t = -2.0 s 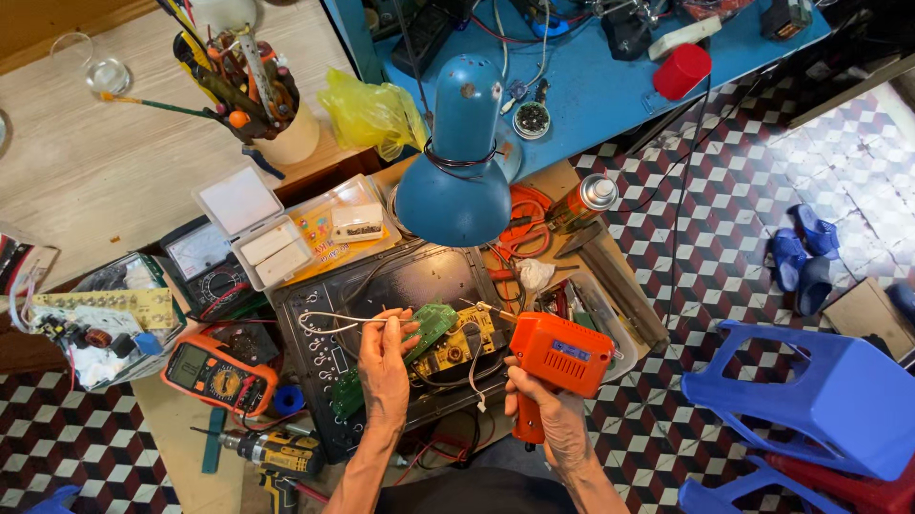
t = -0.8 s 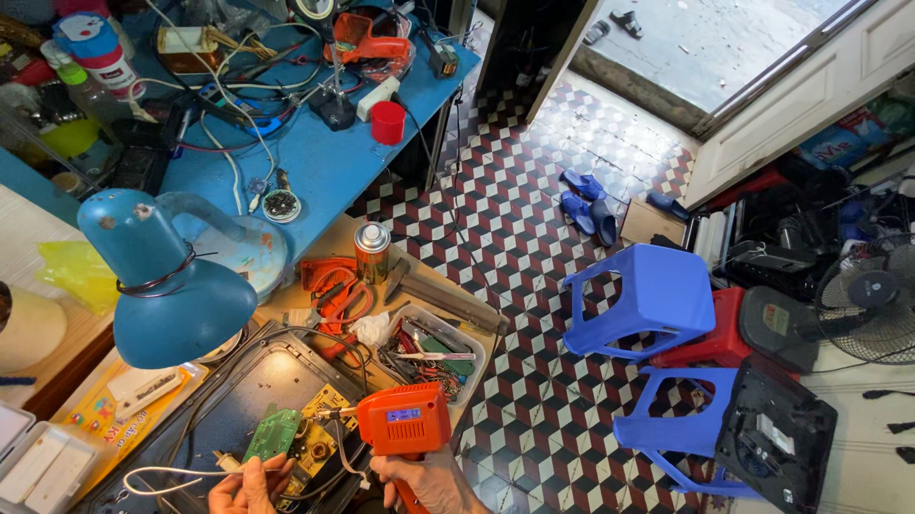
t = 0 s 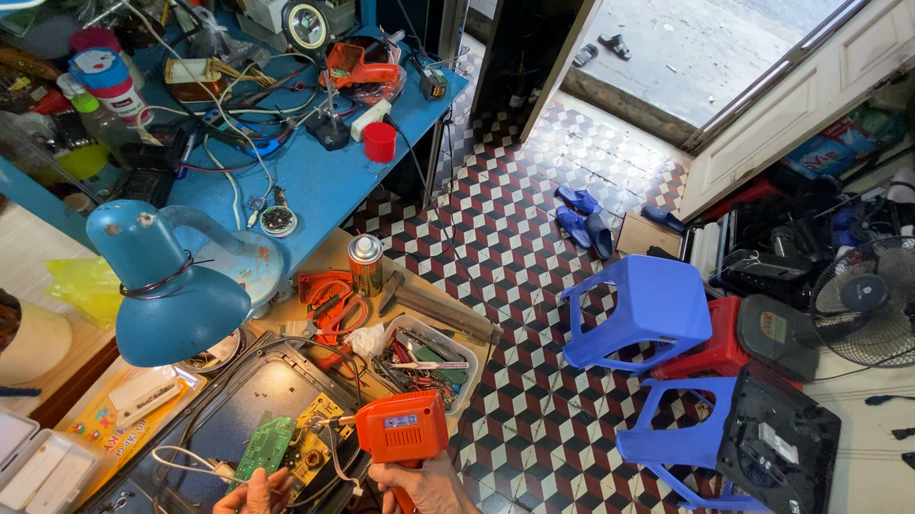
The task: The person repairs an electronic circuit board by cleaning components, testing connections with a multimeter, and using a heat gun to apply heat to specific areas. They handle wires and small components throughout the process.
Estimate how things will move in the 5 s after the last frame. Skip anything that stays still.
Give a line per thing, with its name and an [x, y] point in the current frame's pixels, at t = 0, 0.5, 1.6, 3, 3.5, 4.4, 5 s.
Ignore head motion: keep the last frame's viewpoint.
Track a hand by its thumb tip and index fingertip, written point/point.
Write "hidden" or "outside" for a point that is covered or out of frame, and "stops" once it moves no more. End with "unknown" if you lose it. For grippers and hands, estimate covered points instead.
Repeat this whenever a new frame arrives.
orange soldering gun: [402, 428] [402, 429] [398, 438] [368, 425] [370, 419] [359, 419] [359, 421]
looped white solder wire: [190, 461] [209, 453] [168, 509] [217, 487] [230, 465] stops
left hand: [260, 466]/[260, 474] [262, 472]/[251, 467] [233, 497]/[234, 496] [253, 457]/[258, 453] [260, 447]/[261, 443] stops
right hand: [378, 468]/[380, 464] [377, 468]/[380, 468] [364, 484]/[364, 469] [340, 468]/[344, 454] [346, 459]/[350, 455] [339, 457]/[341, 452] [340, 457]/[343, 454]

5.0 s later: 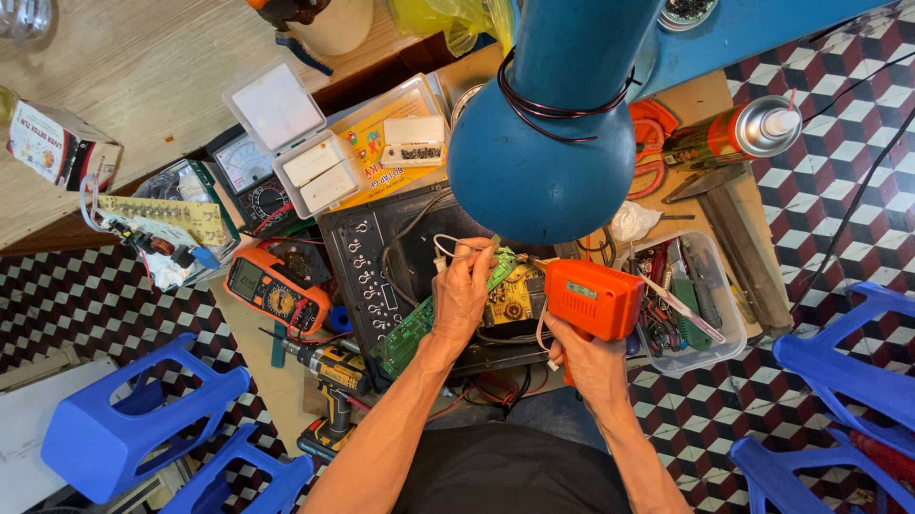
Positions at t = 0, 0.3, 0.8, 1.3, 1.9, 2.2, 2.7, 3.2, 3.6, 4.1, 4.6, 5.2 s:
orange soldering gun: [589, 300] [590, 301] [589, 299] [590, 300] [588, 298] [589, 299] [590, 300] [589, 298] [589, 297] [588, 298] [641, 316] [815, 91]
looped white solder wire: [449, 244] [450, 245] [449, 245] [450, 244] [450, 243] [450, 244] [451, 244] [451, 242] [457, 243] [490, 238] [522, 229] [522, 221]
left hand: [490, 251]/[489, 244] [489, 250]/[490, 245] [489, 251]/[490, 246] [488, 251]/[488, 247] [488, 250]/[490, 247] [487, 250]/[490, 247] [488, 250]/[490, 246] [489, 250]/[491, 245] [490, 250]/[491, 244] [502, 249]/[500, 241] [524, 239]/[511, 241] [519, 237]/[516, 229]
right hand: [550, 319]/[551, 314] [550, 319]/[550, 315] [549, 319]/[550, 313] [549, 320]/[551, 313] [548, 317]/[549, 311] [547, 317]/[550, 312] [549, 318]/[549, 313] [548, 317]/[550, 311] [548, 316]/[550, 310] [548, 319]/[549, 312] [589, 324]/[589, 321] [732, 108]/[728, 112]

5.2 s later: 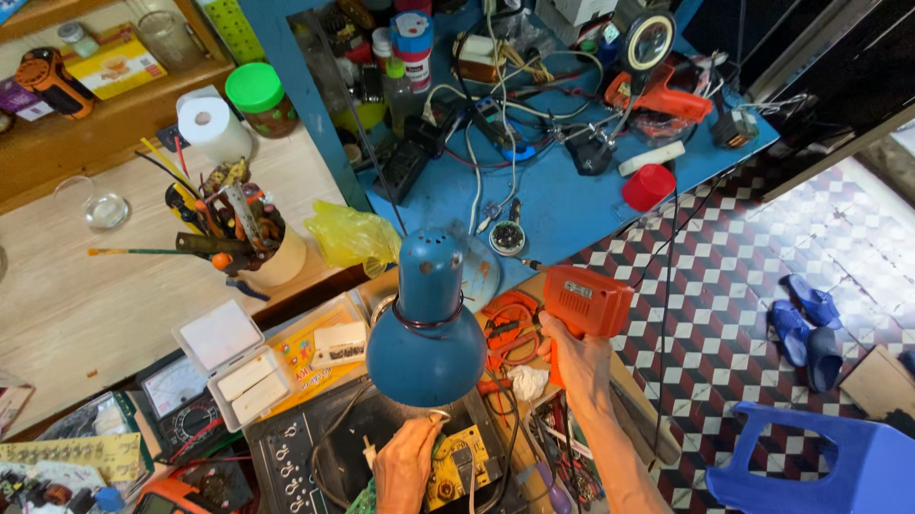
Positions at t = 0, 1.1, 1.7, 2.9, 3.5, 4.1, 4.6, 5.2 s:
orange soldering gun: [585, 301] [570, 293] [594, 378] [516, 479] stops
looped white solder wire: [436, 413] [434, 420] [427, 422] [405, 420] stops
right hand: [545, 315]/[547, 316] [533, 304]/[537, 310] [546, 391]/[548, 391] [485, 502]/[484, 503] stops

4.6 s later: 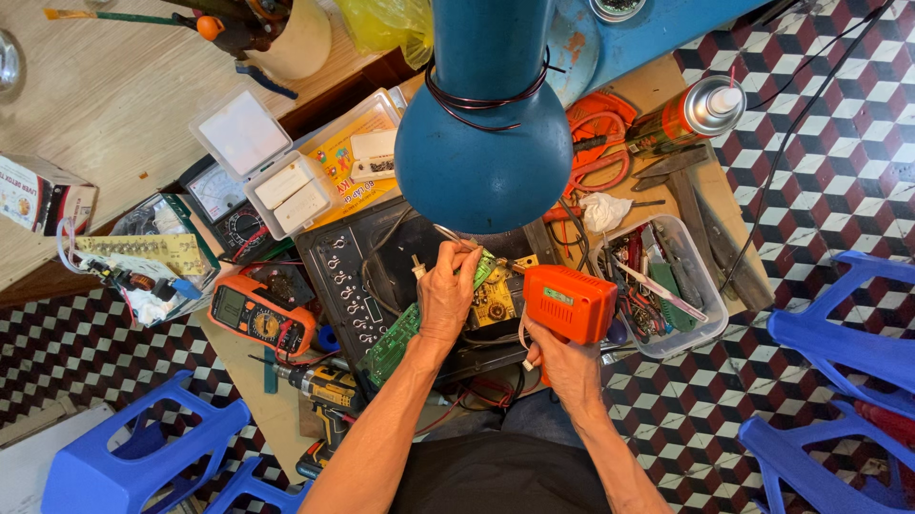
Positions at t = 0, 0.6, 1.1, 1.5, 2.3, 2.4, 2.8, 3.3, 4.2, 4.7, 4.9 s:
orange soldering gun: [568, 304] [569, 304] [568, 305] [569, 306] [738, 93] [730, 72] [714, 63] [713, 64] [595, 318] [574, 310] [573, 310]
looped white solder wire: [450, 234] [452, 235] [452, 236] [467, 243] [495, 237] [504, 234] [495, 239] [495, 251] [432, 224] [437, 231] [428, 227]
right hand: [528, 320]/[527, 319] [529, 322]/[528, 319] [529, 322]/[527, 320] [530, 325]/[530, 322] [661, 117]/[662, 120] [657, 96]/[659, 100] [645, 85]/[647, 99] [645, 83]/[646, 98] [550, 332]/[552, 333] [534, 328]/[534, 330] [534, 328]/[533, 329]

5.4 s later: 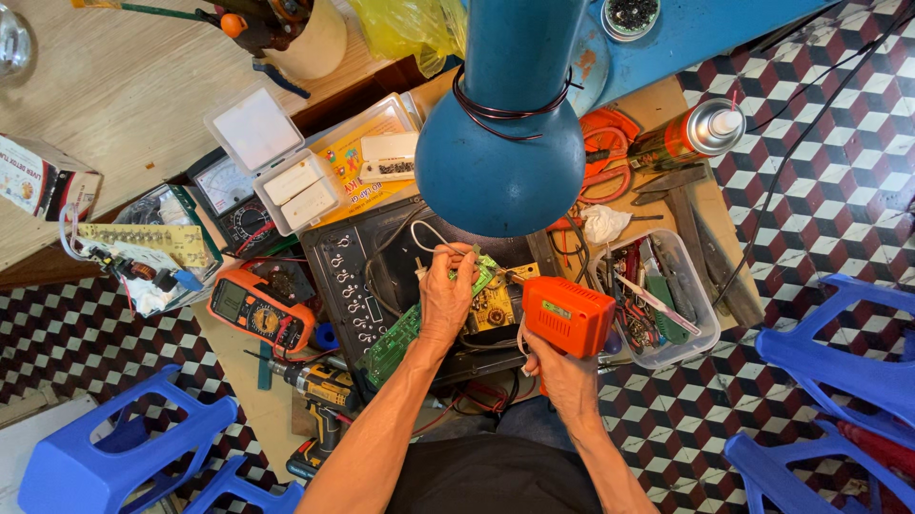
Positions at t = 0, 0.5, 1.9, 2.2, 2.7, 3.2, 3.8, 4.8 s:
looped white solder wire: [429, 236] [430, 237] [439, 239] stops

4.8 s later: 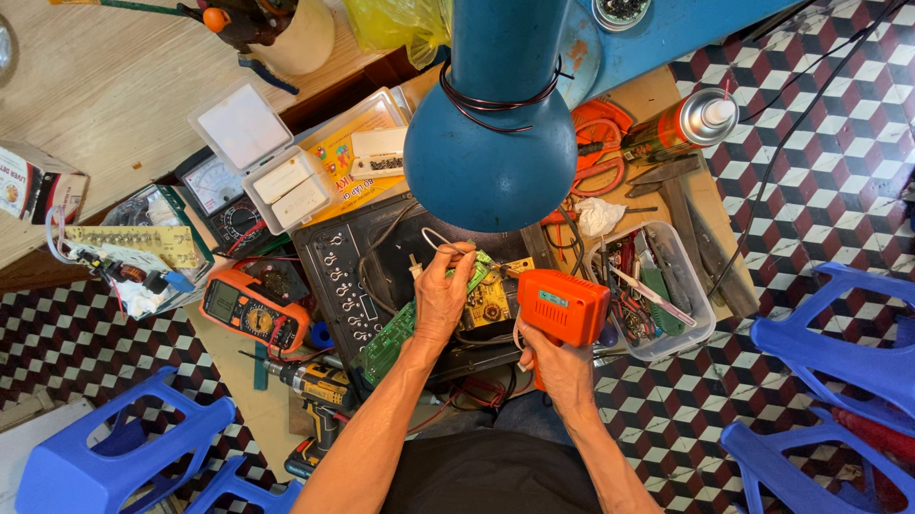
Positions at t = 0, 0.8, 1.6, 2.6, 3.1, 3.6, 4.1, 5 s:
orange soldering gun: [560, 308] [560, 307] [570, 310] [684, 256] [718, 70] [709, 77] [709, 199] [568, 306]
looped white solder wire: [437, 238] [435, 239] [436, 240] [439, 237] [438, 238] [436, 241] [426, 255] [427, 263]
right hand: [522, 323]/[522, 322] [522, 323]/[521, 323] [530, 325]/[531, 325] [614, 258]/[621, 250] [652, 89]/[653, 97] [643, 94]/[645, 103] [628, 211]/[636, 205] [529, 323]/[529, 322]

